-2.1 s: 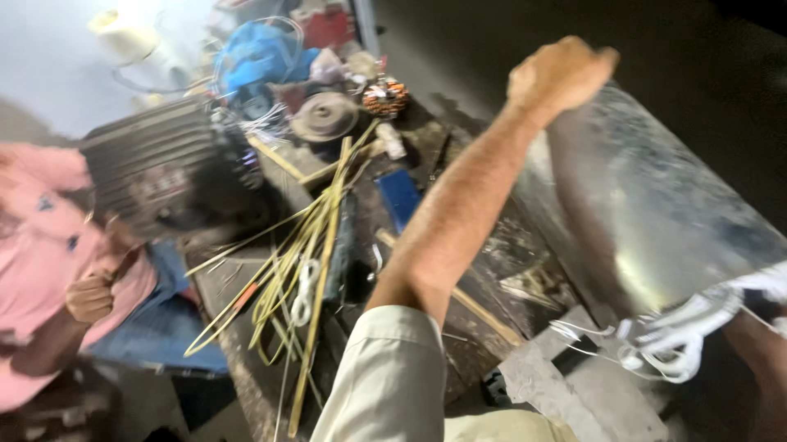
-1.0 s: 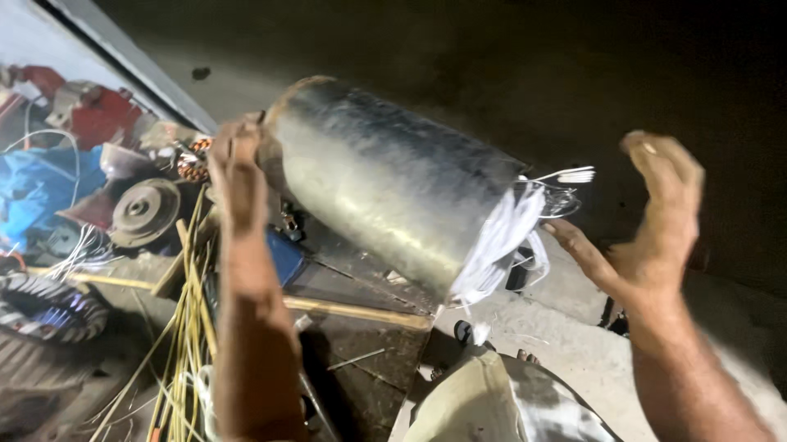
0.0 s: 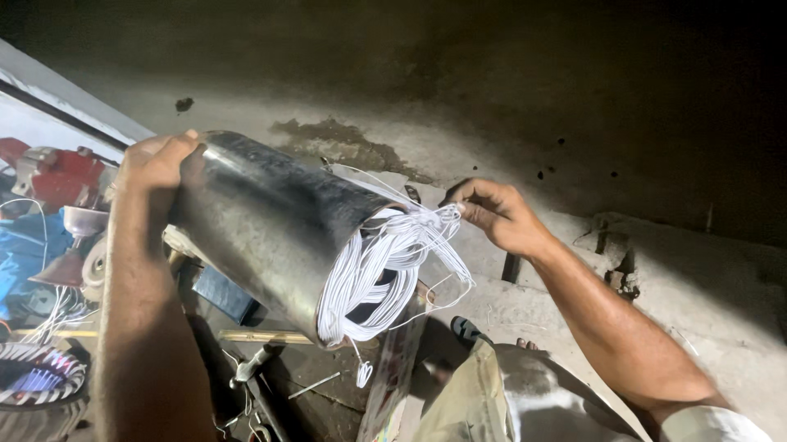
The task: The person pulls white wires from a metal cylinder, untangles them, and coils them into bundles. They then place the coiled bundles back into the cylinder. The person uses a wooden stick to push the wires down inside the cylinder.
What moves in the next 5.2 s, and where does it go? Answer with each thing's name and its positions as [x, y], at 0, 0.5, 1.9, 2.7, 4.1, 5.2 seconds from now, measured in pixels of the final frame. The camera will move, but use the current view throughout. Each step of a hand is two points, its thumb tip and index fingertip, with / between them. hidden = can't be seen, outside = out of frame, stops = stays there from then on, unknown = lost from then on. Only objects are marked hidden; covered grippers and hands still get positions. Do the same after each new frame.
left hand: [189, 135]/[200, 158] [189, 142]/[198, 158] [186, 142]/[199, 170] [187, 150]/[199, 169] [182, 144]/[194, 167] [161, 217]/[164, 193]
right hand: [458, 213]/[451, 209] [482, 252]/[476, 255] [423, 271]/[443, 243] [415, 258]/[420, 233] [437, 245]/[420, 225] [412, 247]/[394, 218]

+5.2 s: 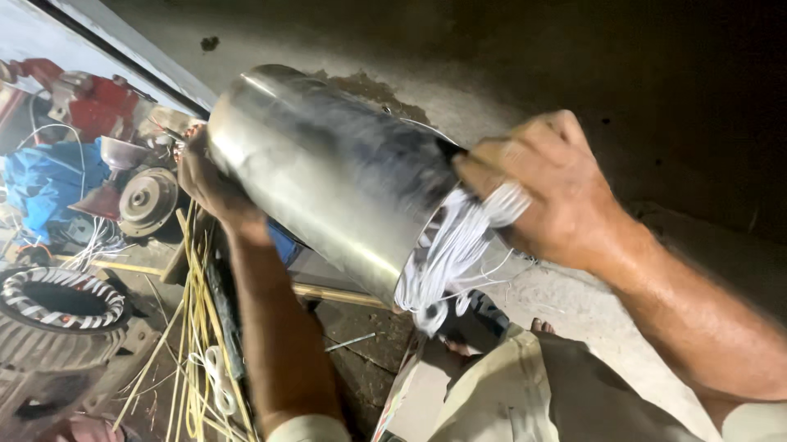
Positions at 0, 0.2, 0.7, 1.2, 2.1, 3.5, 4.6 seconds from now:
left hand: [210, 146]/[211, 122] [189, 173]/[228, 144] [189, 175]/[218, 140] [263, 241]/[245, 233] [496, 305]/[451, 270] [352, 317]/[348, 311] [221, 72]/[229, 109]
right hand: [475, 200]/[464, 166] [483, 209]/[466, 192] [520, 302]/[513, 275] [528, 245]/[527, 225] [519, 196]/[512, 188] [526, 267]/[518, 226] [486, 222]/[491, 159]

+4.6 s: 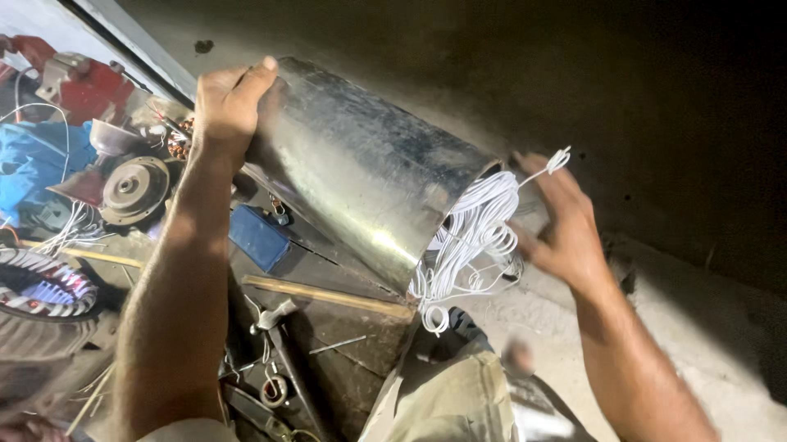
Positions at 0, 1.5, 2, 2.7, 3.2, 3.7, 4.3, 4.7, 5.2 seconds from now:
coil of white wire: hidden hidden hidden hidden [439, 185] [454, 148] [560, 47] [721, 36] [718, 112]
left hand: [269, 63]/[267, 100] [244, 115]/[277, 104] [242, 116]/[268, 118] [309, 291]/[299, 288] [542, 309]/[499, 298] [543, 278]/[515, 268] [562, 267]/[540, 256] [555, 241]/[534, 233] [558, 265]/[528, 252]
right hand: [508, 227]/[518, 167] [459, 336]/[448, 303] [462, 319]/[448, 300] [545, 198]/[536, 201] [465, 196]/[463, 204] [484, 142]/[480, 132] [618, 82]/[605, 40] [749, 136]/[744, 89] [731, 174]/[734, 134]

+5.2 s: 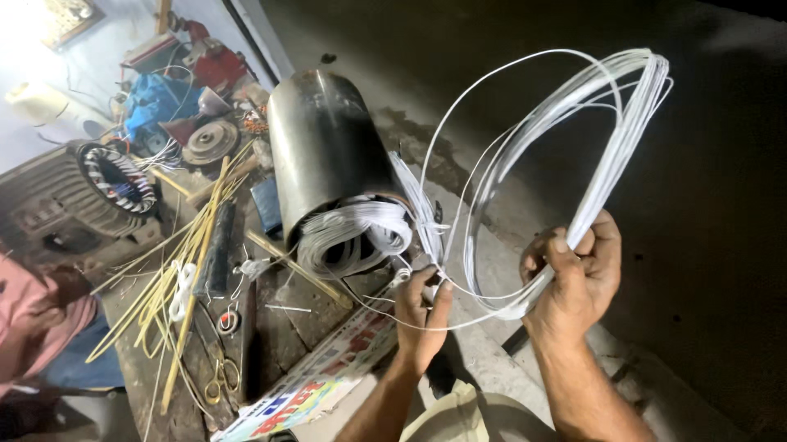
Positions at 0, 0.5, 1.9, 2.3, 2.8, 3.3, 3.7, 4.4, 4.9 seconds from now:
coil of white wire: [566, 184] [524, 279] [504, 311] [482, 336] [483, 361] [464, 373] [474, 374] [482, 382] [483, 395]
coil of white wire: [418, 209] [418, 209] [418, 209] [418, 209] [418, 209] [427, 221] [496, 158] [544, 301] [502, 348]
left hand: [451, 290]/[433, 269] [421, 310]/[408, 279] [431, 311]/[437, 312] [412, 336]/[423, 334] [414, 354]/[426, 348] [420, 353]/[428, 347] [418, 356]/[430, 350] [446, 364]/[455, 347] [449, 373]/[460, 355]
right hand: [557, 238]/[583, 211] [532, 272]/[544, 262] [503, 381]/[493, 362] [565, 320]/[558, 310] [442, 214]/[458, 198] [421, 261]/[417, 268] [462, 246]/[466, 243] [491, 315]/[480, 302] [540, 399]/[529, 368]

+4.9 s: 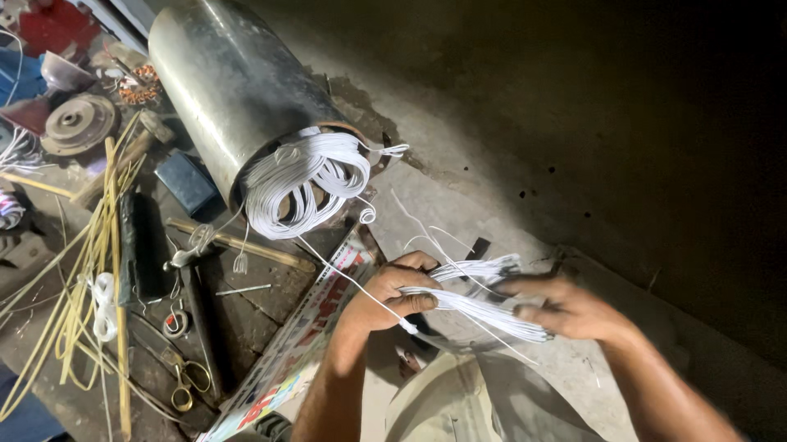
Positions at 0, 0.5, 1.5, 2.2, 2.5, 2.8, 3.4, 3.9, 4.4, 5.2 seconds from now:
coil of white wire: [473, 319] [468, 313] [446, 270] [430, 283] [434, 294] [431, 306] [389, 353] [379, 390] [346, 401] [370, 401]
coil of white wire: [477, 273] [459, 288] [473, 266] [459, 288] [463, 294] [462, 302] [418, 356] [398, 399] [381, 400] [400, 414]
left hand: [437, 310]/[442, 290] [438, 307]/[446, 288] [414, 300]/[420, 307] [453, 284]/[467, 286] [465, 299]/[477, 300] [473, 315]/[485, 320] [429, 384]/[443, 395] [379, 421]/[399, 427] [380, 441]/outside [379, 433]/[395, 441]
right hand: [518, 308]/[501, 286] [477, 304]/[465, 294] [473, 293]/[477, 282] [505, 289]/[514, 282] [501, 302]/[496, 288] [504, 327]/[485, 316] [540, 354]/[522, 348] [441, 402]/[424, 368] [388, 389]/[392, 378] [410, 383]/[412, 388]

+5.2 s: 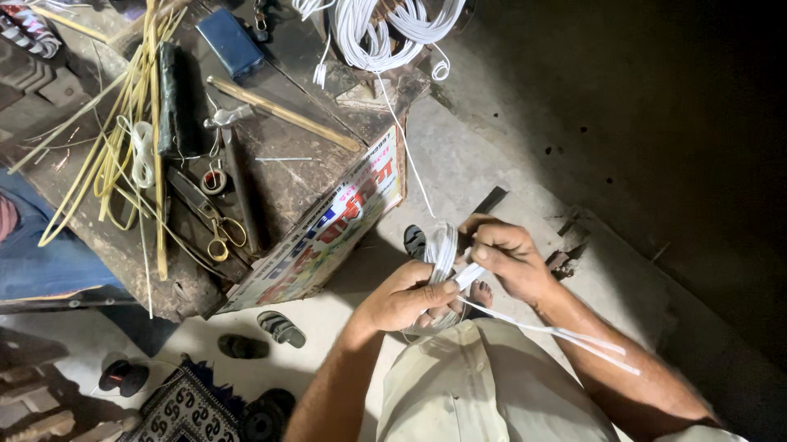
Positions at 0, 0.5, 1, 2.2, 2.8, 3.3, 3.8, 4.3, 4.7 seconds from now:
coil of white wire: [440, 260] [435, 256] [481, 257] [539, 177] [564, 17] outside [451, 31] [485, 67] [485, 67]
coil of white wire: [467, 276] [460, 266] [496, 253] [567, 173] [601, 31] [570, 4] [602, 83] [707, 137] [523, 208]
left hand: [450, 284]/[456, 302] [447, 286]/[453, 301] [493, 296]/[492, 289] [485, 282]/[491, 265] [492, 175]/[499, 165] [489, 123]/[489, 117] [482, 125]/[483, 124] [500, 163]/[497, 150] [488, 227]/[488, 211]
right hand: [481, 250]/[477, 259] [486, 269]/[474, 222] [471, 243]/[473, 224] [496, 222]/[491, 210] [507, 146]/[505, 127] [526, 109]/[515, 79] [573, 170]/[554, 145] [565, 238]/[571, 214] [550, 275]/[529, 238]

